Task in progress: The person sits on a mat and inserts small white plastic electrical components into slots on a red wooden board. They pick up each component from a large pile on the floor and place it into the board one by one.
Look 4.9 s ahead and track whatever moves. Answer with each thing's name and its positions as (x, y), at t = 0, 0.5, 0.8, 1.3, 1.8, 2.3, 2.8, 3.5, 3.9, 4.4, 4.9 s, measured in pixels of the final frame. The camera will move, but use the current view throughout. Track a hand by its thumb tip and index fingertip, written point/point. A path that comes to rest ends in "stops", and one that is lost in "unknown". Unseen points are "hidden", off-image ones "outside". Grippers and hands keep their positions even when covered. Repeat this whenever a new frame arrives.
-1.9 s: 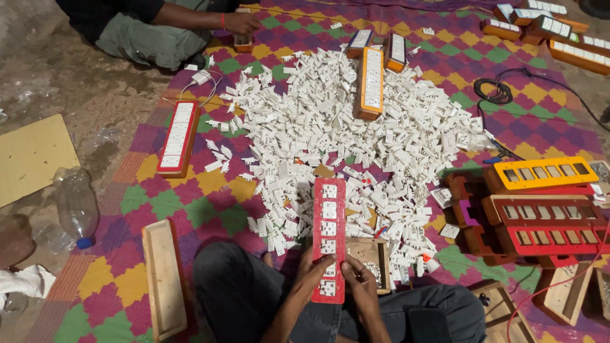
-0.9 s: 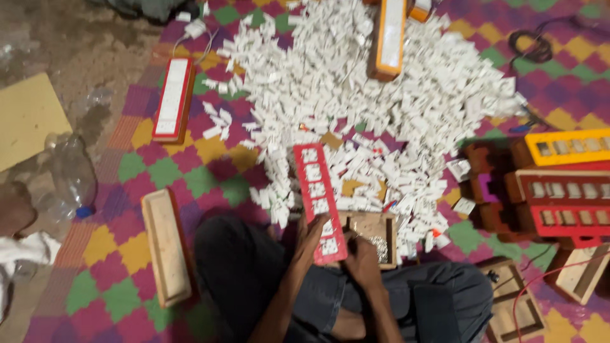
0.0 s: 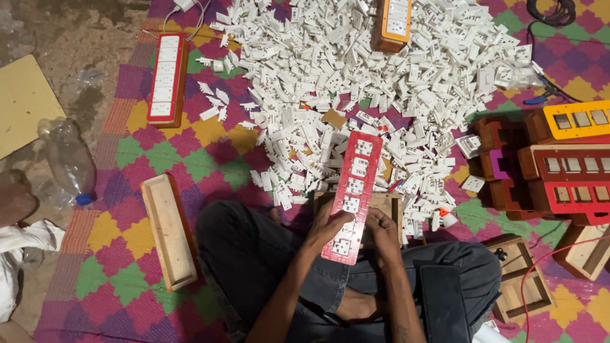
red switchboard panel with white sockets and switches: (353, 197) (358, 202) (360, 202) (364, 203) (361, 205) (351, 198) (355, 202) (345, 208) (349, 208) stops
left hand: (352, 216)/(352, 204) (357, 218)/(359, 206) (358, 219)/(360, 209) (362, 221)/(365, 207) (361, 221)/(363, 217) (354, 213)/(349, 208) (355, 220)/(355, 215) (346, 218)/(349, 217) stops
right hand: (366, 217)/(361, 214) (369, 217)/(363, 212) (381, 210)/(362, 210) (380, 208)/(366, 204) (378, 207)/(364, 208) (375, 229)/(374, 223) (370, 216)/(369, 212) (354, 221)/(359, 217) (358, 219)/(360, 213) (355, 227)/(359, 218) (361, 221)/(365, 221)

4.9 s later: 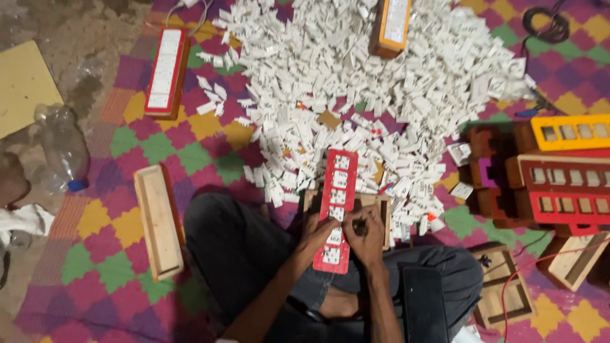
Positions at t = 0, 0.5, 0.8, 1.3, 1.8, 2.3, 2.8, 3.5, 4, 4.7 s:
red switchboard panel with white sockets and switches: (336, 211) (344, 207) (341, 209) (346, 213) (341, 210) (346, 206) (337, 206) (325, 195) stops
small black hand tool: (359, 228) (367, 229) (371, 229) (387, 222) hidden hidden hidden hidden hidden hidden
left hand: (336, 222)/(333, 219) (342, 226)/(341, 222) (342, 224)/(341, 218) (342, 227)/(340, 227) (341, 222)/(341, 221) (346, 219)/(347, 212) (336, 215)/(343, 215) (324, 204)/(331, 198) (328, 207)/(328, 192) (328, 206)/(328, 191)
right hand: (346, 218)/(351, 218) (356, 219)/(360, 211) (356, 216)/(361, 212) (375, 211)/(381, 207) (364, 213)/(366, 210) (358, 217)/(350, 213) (358, 212)/(346, 206) (348, 235)/(346, 228) (357, 228)/(349, 223) (358, 221)/(352, 219)

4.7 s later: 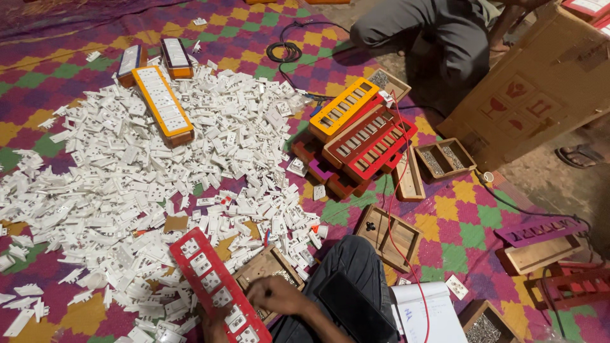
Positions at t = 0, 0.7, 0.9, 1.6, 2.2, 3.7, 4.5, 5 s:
red switchboard panel with white sockets and switches: (218, 291) (215, 297) (218, 295) (220, 296) (222, 297) (197, 299) (227, 301) (226, 298)
left hand: (225, 300)/(217, 286) (226, 302)/(216, 290) (227, 303)/(216, 292) (231, 302)/(219, 290) (230, 305)/(225, 295) (212, 306)/(205, 295) (240, 310)/(230, 289) (238, 306)/(229, 286)
right hand: (252, 299)/(247, 301) (267, 311)/(269, 304) (268, 293)/(268, 293) (245, 299)/(244, 298) (243, 306)/(241, 305) (241, 310)/(238, 310) (243, 294)/(238, 290) (241, 299)/(234, 295)

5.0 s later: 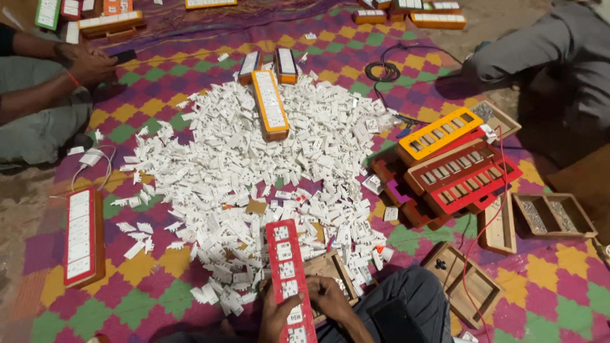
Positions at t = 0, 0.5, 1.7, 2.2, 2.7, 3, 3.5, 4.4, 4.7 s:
red switchboard panel with white sockets and switches: (290, 285) (294, 288) (291, 278) (286, 279) (285, 281) (281, 275) (292, 294) stops
left hand: (300, 296)/(295, 275) (306, 300)/(296, 279) (299, 298)/(294, 279) (292, 298)/(292, 285) (292, 297)/(291, 283) (291, 300)/(281, 276) (294, 306)/(290, 277) stops
right hand: (301, 292)/(296, 286) (308, 275)/(304, 286) (306, 287)/(304, 283) (299, 291)/(302, 284) (298, 295)/(301, 287) (306, 286)/(303, 284) (293, 310)/(292, 303) (318, 274)/(306, 273) (317, 281)/(317, 276)

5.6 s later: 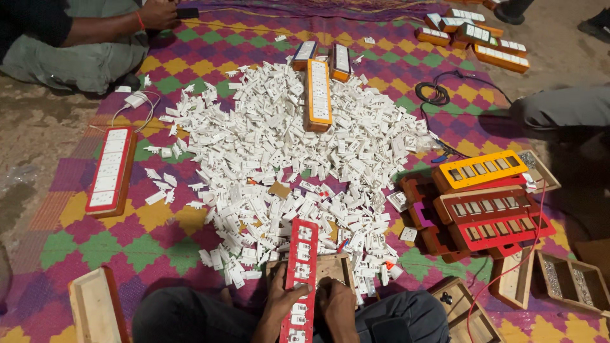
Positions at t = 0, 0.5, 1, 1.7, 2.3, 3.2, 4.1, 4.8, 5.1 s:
red switchboard panel with white sockets and switches: (300, 285) (303, 286) (304, 285) (298, 284) (285, 279) (303, 293) (307, 290) (305, 298) (304, 297)
left hand: (308, 288)/(289, 264) (311, 294)/(294, 265) (312, 296)/(302, 268) (305, 287)/(299, 266) (284, 279)/(304, 270) (294, 266)/(319, 276) (299, 268)/(314, 262) (313, 296)/(310, 269) (312, 296)/(307, 268)
right hand: (321, 289)/(323, 286) (319, 282)/(317, 275) (318, 281)/(316, 273) (309, 284)/(311, 281) (297, 294)/(299, 289) (326, 271)/(319, 272) (329, 264)/(318, 268) stops

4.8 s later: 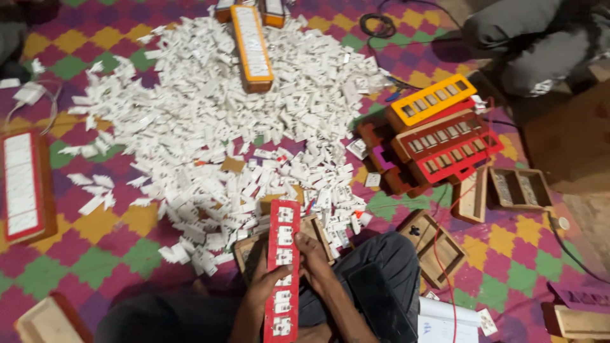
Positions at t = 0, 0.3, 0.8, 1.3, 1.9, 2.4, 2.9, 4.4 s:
red switchboard panel with white sockets and switches: (283, 271) (283, 269) (284, 275) (277, 287) (276, 284) (275, 287) (281, 282) (276, 259)
left hand: (292, 266)/(283, 240) (291, 266)/(280, 240) (283, 254)/(275, 239) (274, 253)/(274, 248) (271, 252)/(268, 245) (271, 254)/(270, 248) (276, 248)/(273, 244) (278, 228)/(269, 223)
right hand: (298, 234)/(288, 239) (298, 233)/(287, 241) (291, 241)/(287, 245) (282, 249)/(279, 250) (278, 249)/(279, 264) (278, 253)/(270, 262) (282, 249)/(282, 252) (281, 224)/(286, 222)

